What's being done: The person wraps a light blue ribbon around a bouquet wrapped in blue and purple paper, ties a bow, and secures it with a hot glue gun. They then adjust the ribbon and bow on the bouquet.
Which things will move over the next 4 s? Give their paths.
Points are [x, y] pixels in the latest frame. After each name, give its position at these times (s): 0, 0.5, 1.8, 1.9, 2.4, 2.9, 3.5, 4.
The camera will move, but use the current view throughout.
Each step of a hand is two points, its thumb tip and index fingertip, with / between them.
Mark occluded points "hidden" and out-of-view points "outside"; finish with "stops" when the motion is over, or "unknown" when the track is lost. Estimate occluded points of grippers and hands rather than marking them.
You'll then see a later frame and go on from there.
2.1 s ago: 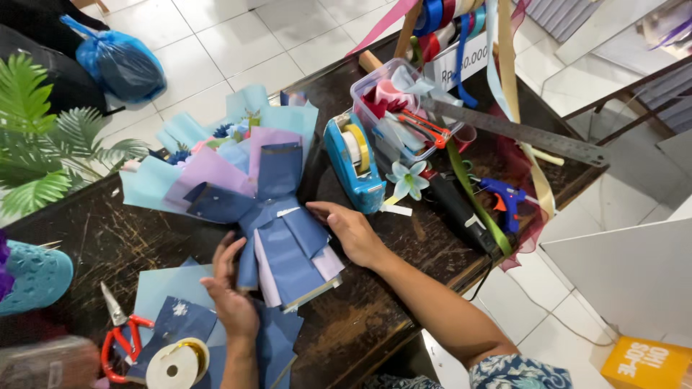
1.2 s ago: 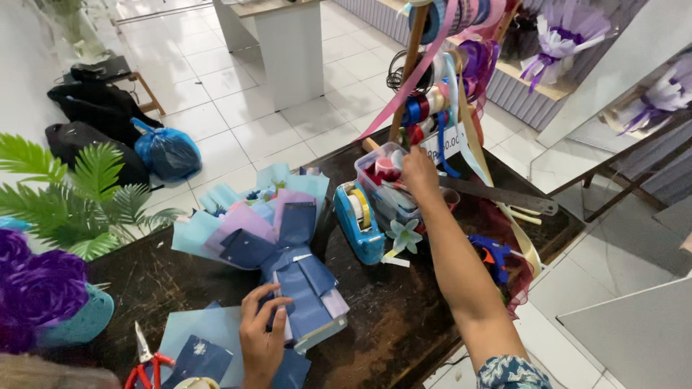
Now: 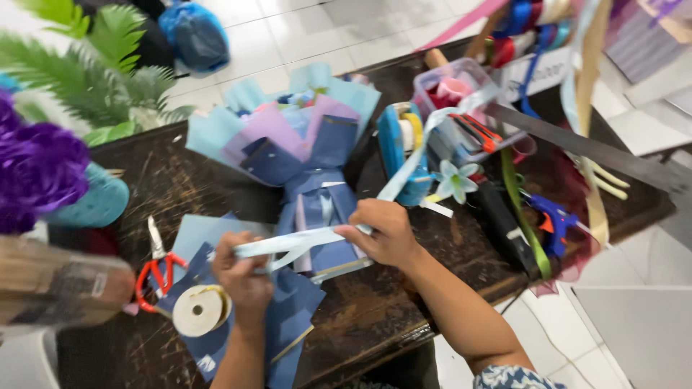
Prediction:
light blue satin ribbon: [324, 234] [291, 214] [294, 252] [290, 253] [328, 213] [339, 203] [337, 205] [335, 207]
left hand: [254, 252]/[247, 260] [139, 255]/[142, 274] [270, 259]/[269, 258] [266, 255]/[269, 259] [296, 274]/[292, 270] [272, 267]/[284, 274] [279, 274]/[283, 272] [273, 276]/[283, 270]
right hand: [335, 229]/[351, 232] [408, 154]/[426, 169] [319, 231]/[342, 240] [317, 228]/[340, 237] [295, 279]/[287, 261] [295, 268]/[297, 266] [303, 266]/[293, 267] [300, 273]/[290, 273]

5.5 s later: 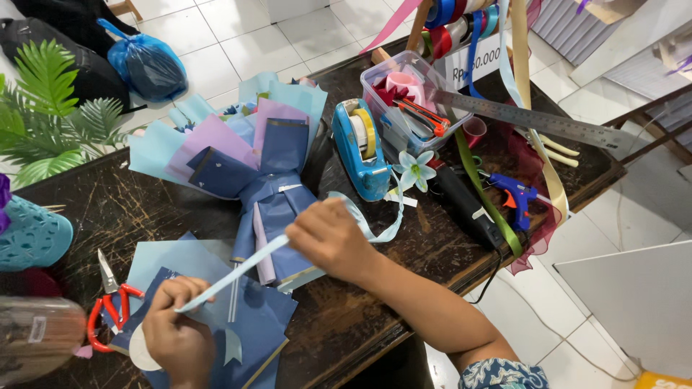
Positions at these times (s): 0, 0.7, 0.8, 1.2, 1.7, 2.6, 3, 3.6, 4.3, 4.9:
light blue satin ribbon: [265, 252] [260, 269] [258, 278] [252, 305] [257, 271] [245, 281] [223, 262] [209, 278] [262, 268] [276, 252]
left hand: [182, 300]/[184, 316] [245, 301]/[247, 264] [246, 323]/[263, 268] [206, 303]/[208, 313] [257, 295]/[252, 258] [205, 284]/[213, 299] [106, 292]/[122, 302] [278, 289]/[278, 274] [257, 288]/[250, 284] [250, 287]/[249, 289]
right hand: [284, 233]/[294, 234] [265, 287]/[279, 281] [259, 298]/[280, 292] [279, 245]/[286, 246] [264, 290]/[281, 288] [277, 271]/[288, 263] [311, 211]/[322, 219] [290, 262]/[283, 261] [318, 212]/[312, 221] [305, 229]/[308, 226]

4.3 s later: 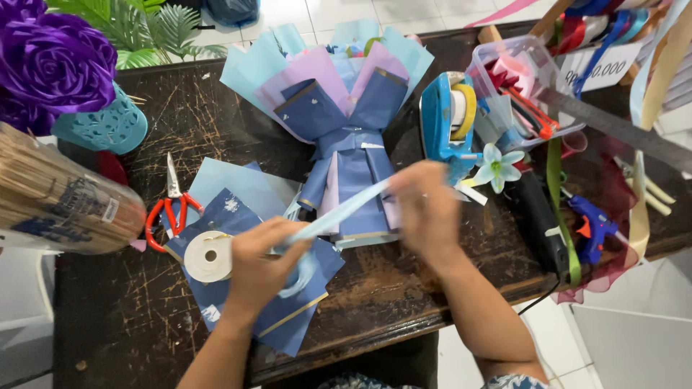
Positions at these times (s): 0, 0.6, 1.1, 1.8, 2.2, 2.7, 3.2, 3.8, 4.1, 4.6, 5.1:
light blue satin ribbon: [330, 219] [344, 207] [391, 185] [349, 223] [348, 212] [330, 224] [324, 232] [354, 222] [354, 227] [344, 225] [301, 239]
left hand: [319, 237]/[316, 231] [313, 233]/[311, 235] [340, 248]/[337, 249] [297, 219]/[297, 202] [334, 246]/[332, 216] [313, 233]/[309, 198] [292, 236]/[305, 207] [340, 251]/[345, 249] [328, 238]/[330, 242] [317, 231]/[322, 230] [261, 215]/[232, 238]
right hand: [400, 180]/[391, 187] [378, 193]/[382, 191] [337, 237]/[327, 201] [366, 217]/[359, 218] [353, 223]/[343, 236] [334, 239]/[327, 251] [325, 249]/[321, 259] [376, 200]/[364, 189] [356, 243]/[340, 224] [329, 247]/[318, 242] [310, 267]/[313, 262]

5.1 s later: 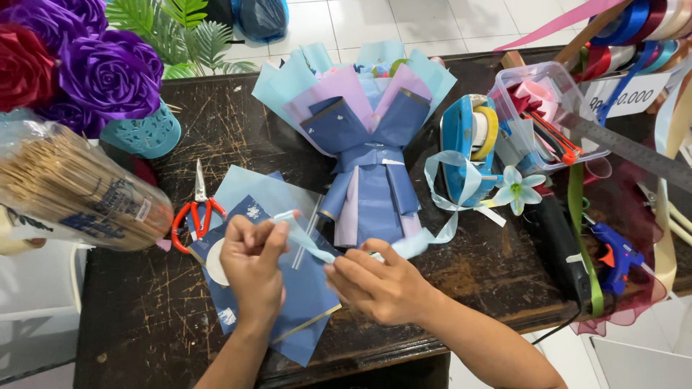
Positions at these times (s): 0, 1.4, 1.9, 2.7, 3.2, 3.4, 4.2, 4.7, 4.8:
light blue satin ribbon: [319, 249] [363, 254] [364, 247] [358, 245] [318, 252] [327, 253] [291, 277] [340, 282] [337, 285]
left hand: [282, 223]/[253, 244] [355, 275]/[340, 272] [359, 268]/[354, 241] [335, 252]/[350, 238] [263, 218]/[259, 210] [289, 234]/[284, 223] [216, 226]/[210, 216] [338, 256]/[338, 246] [336, 255]/[338, 246]
right hand: [326, 277]/[330, 272] [382, 243]/[359, 225] [376, 236]/[358, 222] [363, 263]/[355, 242] [329, 299]/[319, 282] [368, 273]/[366, 252] [336, 305]/[332, 305] [338, 269]/[327, 251] [341, 259]/[347, 248]

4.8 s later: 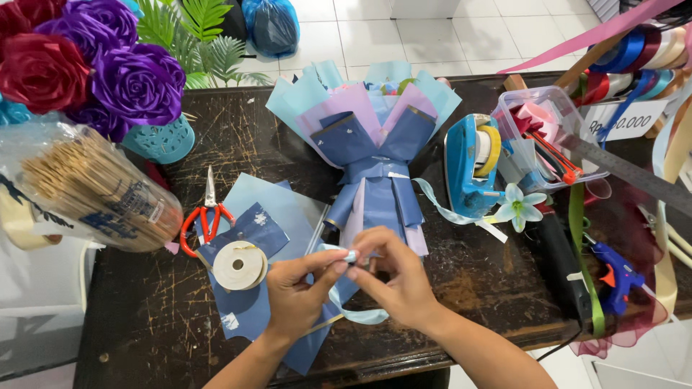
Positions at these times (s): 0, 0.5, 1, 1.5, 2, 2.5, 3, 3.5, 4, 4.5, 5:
light blue satin ribbon: [344, 294] [352, 293] [362, 270] [366, 265] [370, 251] [335, 257] [330, 261] [324, 258] [309, 274] [343, 258] [325, 253]
left hand: [343, 264]/[345, 255] [356, 279]/[359, 270] [354, 278]/[362, 271] [365, 283]/[369, 276] [356, 268]/[354, 264] [320, 256]/[318, 257] [329, 261]/[322, 259] [307, 249]/[308, 252] [293, 232]/[297, 247] [340, 266]/[347, 249] [292, 236]/[297, 248]
right hand: [349, 268]/[355, 257] [353, 273]/[342, 270] [375, 250]/[364, 243] [367, 248]/[375, 242] [383, 248]/[395, 222] [344, 292]/[334, 292] [343, 284]/[342, 256] [338, 281]/[337, 277] [343, 282]/[351, 270] [345, 276]/[336, 281] [344, 271]/[346, 256]

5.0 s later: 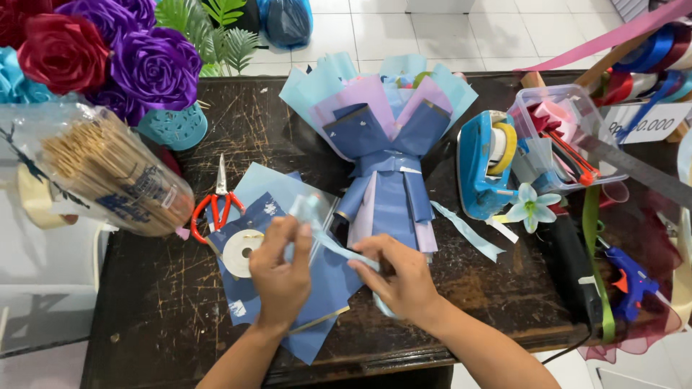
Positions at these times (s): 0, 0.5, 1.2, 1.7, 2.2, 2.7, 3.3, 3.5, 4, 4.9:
light blue satin ribbon: [335, 246] [305, 233] [326, 268] [320, 268] [314, 257] [354, 309] [354, 303] [357, 307] [366, 305] [397, 295]
left hand: [303, 227]/[308, 240] [294, 207]/[260, 197] [367, 282]/[323, 218] [360, 279]/[318, 217] [342, 274]/[299, 187] outside/[381, 265] [348, 372]/[380, 270] [351, 368]/[386, 273] [352, 373]/[393, 287] [387, 371]/[409, 304]
right hand: [353, 265]/[356, 250] [350, 288]/[360, 289] [334, 311]/[318, 282] [335, 333]/[350, 327] [350, 336]/[364, 326] [379, 260]/[385, 249] [421, 218]/[429, 190] [383, 269]/[368, 249] [385, 252]/[417, 256] [416, 229]/[428, 221]

